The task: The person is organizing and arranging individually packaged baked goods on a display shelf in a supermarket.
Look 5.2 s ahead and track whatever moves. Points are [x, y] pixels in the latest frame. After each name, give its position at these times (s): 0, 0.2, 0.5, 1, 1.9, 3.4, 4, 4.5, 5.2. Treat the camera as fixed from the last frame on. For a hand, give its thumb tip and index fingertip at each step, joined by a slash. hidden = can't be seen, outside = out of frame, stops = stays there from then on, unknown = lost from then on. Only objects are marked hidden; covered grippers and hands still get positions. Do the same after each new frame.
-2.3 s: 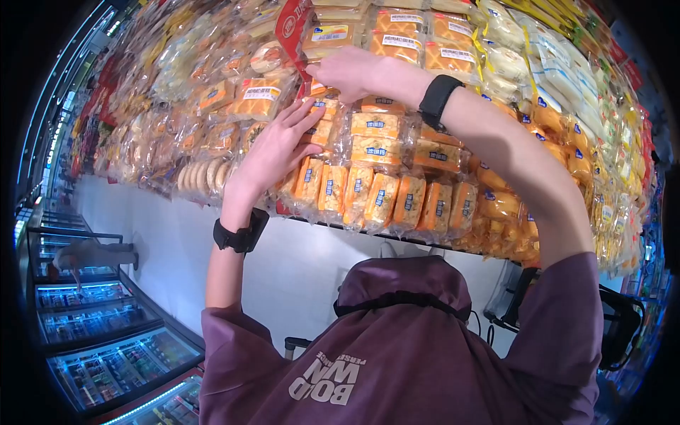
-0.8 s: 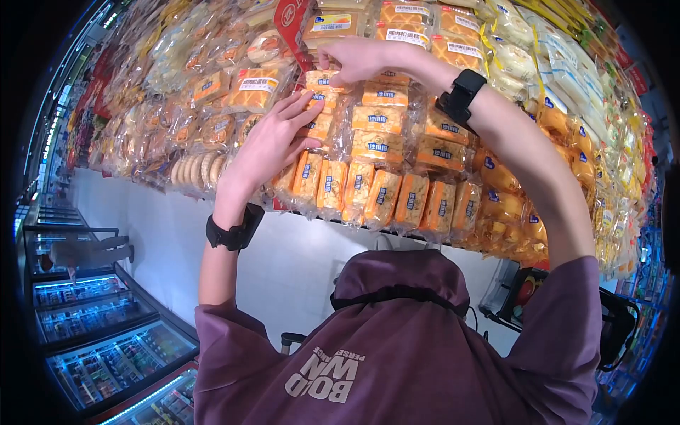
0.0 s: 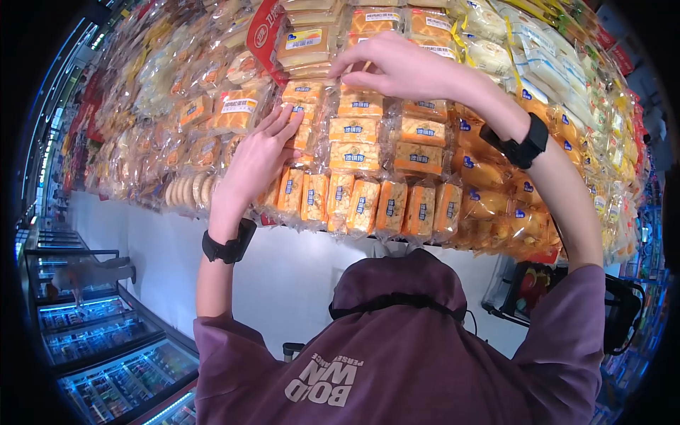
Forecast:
orange sachima snack pack: [192, 109] [192, 109] [192, 109] [192, 109] [185, 138] [203, 151] [202, 167] [204, 168] [207, 173]
left hand: [293, 153]/[301, 112] [282, 151]/[284, 105] [253, 167]/[255, 148] [261, 182]/[264, 160] [176, 159]/[166, 121] [187, 178]/[163, 145] [179, 183]/[167, 169] [191, 188]/[163, 156] [195, 188]/[170, 149]
right hand: [345, 76]/[334, 71] [424, 86]/[412, 73] [438, 124]/[427, 109] [300, 148]/[291, 131] [217, 160]/[208, 113] [222, 167]/[203, 129] [222, 190]/[186, 171] [223, 186]/[190, 154] [222, 194]/[193, 145]

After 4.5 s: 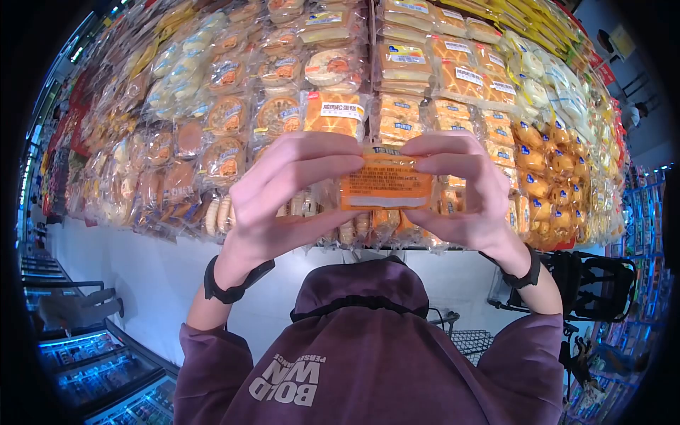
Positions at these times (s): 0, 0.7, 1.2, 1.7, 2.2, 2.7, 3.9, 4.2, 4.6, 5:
orange sachima snack pack: [386, 181] [379, 186] [369, 201] [390, 190] [416, 177] [413, 172] [419, 171] stops
left hand: [357, 206]/[358, 155] [351, 207]/[352, 148] [348, 206]/[359, 162] [379, 206]/[379, 169] [391, 185]/[395, 155] [390, 190]/[398, 164] [403, 195]/[408, 159] [416, 197]/[411, 160] [422, 189]/[409, 165] [420, 189]/[412, 154]
right hand: [408, 204]/[420, 161] [396, 213]/[422, 151] [387, 222]/[405, 180] [391, 208]/[405, 171] [417, 201]/[421, 168] [426, 194]/[430, 175] [498, 166]/[496, 137] [491, 110]/[484, 88] [475, 92]/[471, 83] [478, 94]/[473, 87]

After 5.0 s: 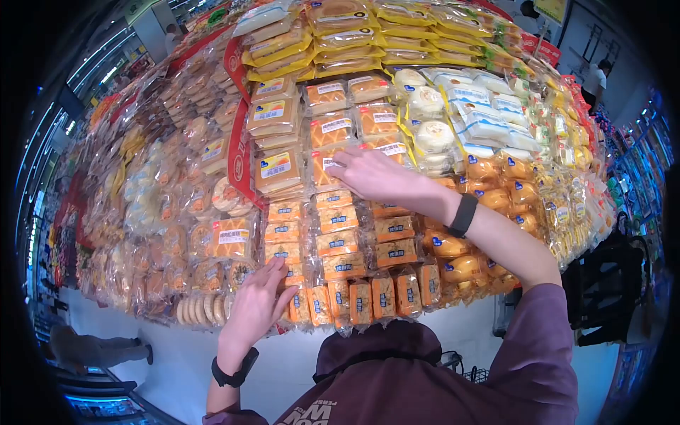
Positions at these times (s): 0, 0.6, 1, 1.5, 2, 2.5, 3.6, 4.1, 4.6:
white and blue cake pack: [263, 18] [263, 18] [263, 18] [253, 21] outside [333, 242] [402, 304] [398, 311] [478, 275]
left hand: [293, 290]/[282, 263] [297, 290]/[283, 271] [299, 289]/[282, 270] [295, 298]/[282, 267] [293, 300]/[281, 268] [302, 259]/[308, 235] [374, 329]/[393, 303] [377, 333]/[392, 306] [462, 285]/[484, 268]
right hand: [346, 178]/[341, 172] [353, 191]/[335, 167] [352, 122]/[339, 84] [246, 32]/[245, 7] [268, 7]/outside [363, 242]/[330, 227] [415, 305]/[410, 284] [414, 318]/[407, 293] [493, 281]/[494, 255]

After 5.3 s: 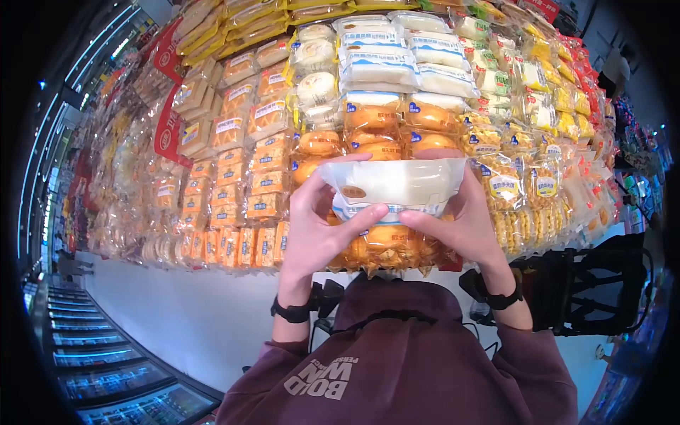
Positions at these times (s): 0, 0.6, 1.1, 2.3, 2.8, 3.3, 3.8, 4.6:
white and blue cake pack: [391, 188] [393, 190] [407, 193] [411, 202] [408, 206] [408, 206] [411, 244] [470, 112]
left hand: [385, 211]/[365, 157] [358, 180]/[348, 147] [399, 224]/[373, 177] [403, 209]/[391, 191] [410, 222]/[393, 194] [402, 217]/[388, 195] [405, 260]/[411, 240] [390, 219]/[390, 188]
right hand: [403, 215]/[416, 158] [431, 207]/[429, 167] [419, 210]/[433, 173] [426, 214]/[431, 179] [427, 215]/[427, 185] [422, 221]/[425, 190] [439, 279]/[435, 230] [495, 140]/[483, 89]

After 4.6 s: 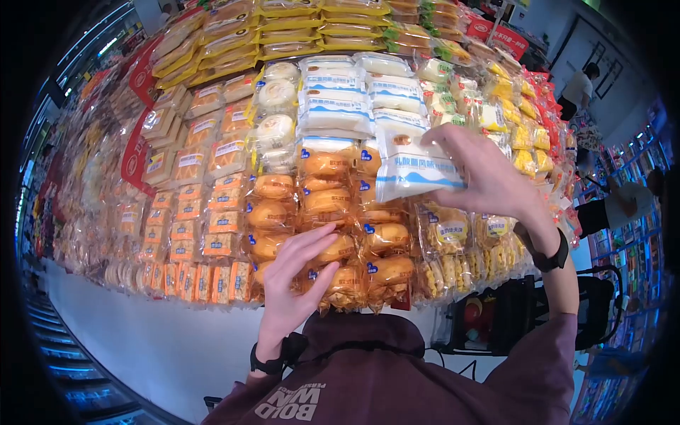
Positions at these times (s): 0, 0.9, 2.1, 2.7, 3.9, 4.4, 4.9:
white and blue cake pack: [416, 165] [322, 56] [323, 57] hidden hidden hidden hidden
square sponge cake pack with yellow label: [157, 122] [157, 122] [157, 122] [154, 120] [133, 234] [134, 249] [139, 244]
left hand: [335, 268]/[335, 239] [306, 268]/[306, 251] [215, 273]/[215, 256] [152, 278]/[148, 266] [123, 236]/[133, 222] [125, 255]/[120, 244] [127, 251]/[129, 229]
right hand: [440, 191]/[431, 142] [332, 58]/[325, 46] [333, 53]/[335, 53] [152, 133]/[153, 108] [134, 248]/[108, 203] [139, 257]/[124, 239] [138, 257]/[142, 221]

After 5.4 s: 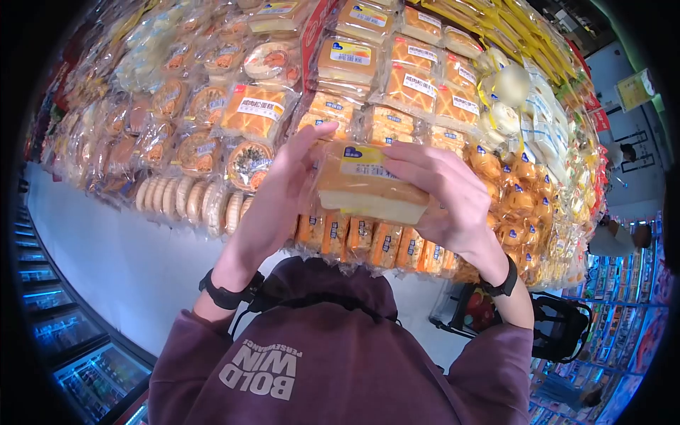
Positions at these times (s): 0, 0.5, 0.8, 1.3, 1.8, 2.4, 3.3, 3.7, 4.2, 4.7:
square sponge cake pack with yellow label: [372, 183] [369, 196] [373, 214] [372, 80] [347, 37] [353, 40] stops
square sponge cake pack with yellow label: outside outside outside outside outside outside [340, 141] [361, 191] [372, 179] [361, 189]
left hand: [314, 135]/[342, 129] [366, 213]/[355, 168] [340, 218]/[357, 188] [326, 182]/[327, 112] [298, 172]/[302, 122] [290, 171]/[291, 125] [340, 149]/[332, 116] [345, 210]/[355, 170] [362, 210]/[350, 153] [339, 167]/[345, 143]
right hand: [391, 203]/[389, 163] [377, 211]/[382, 186] [382, 249]/[378, 185] [372, 110]/[372, 57] [342, 63]/[334, 29] outside [354, 176]/[358, 71] [393, 199]/[385, 162] [385, 216]/[407, 148] [395, 200]/[377, 177]

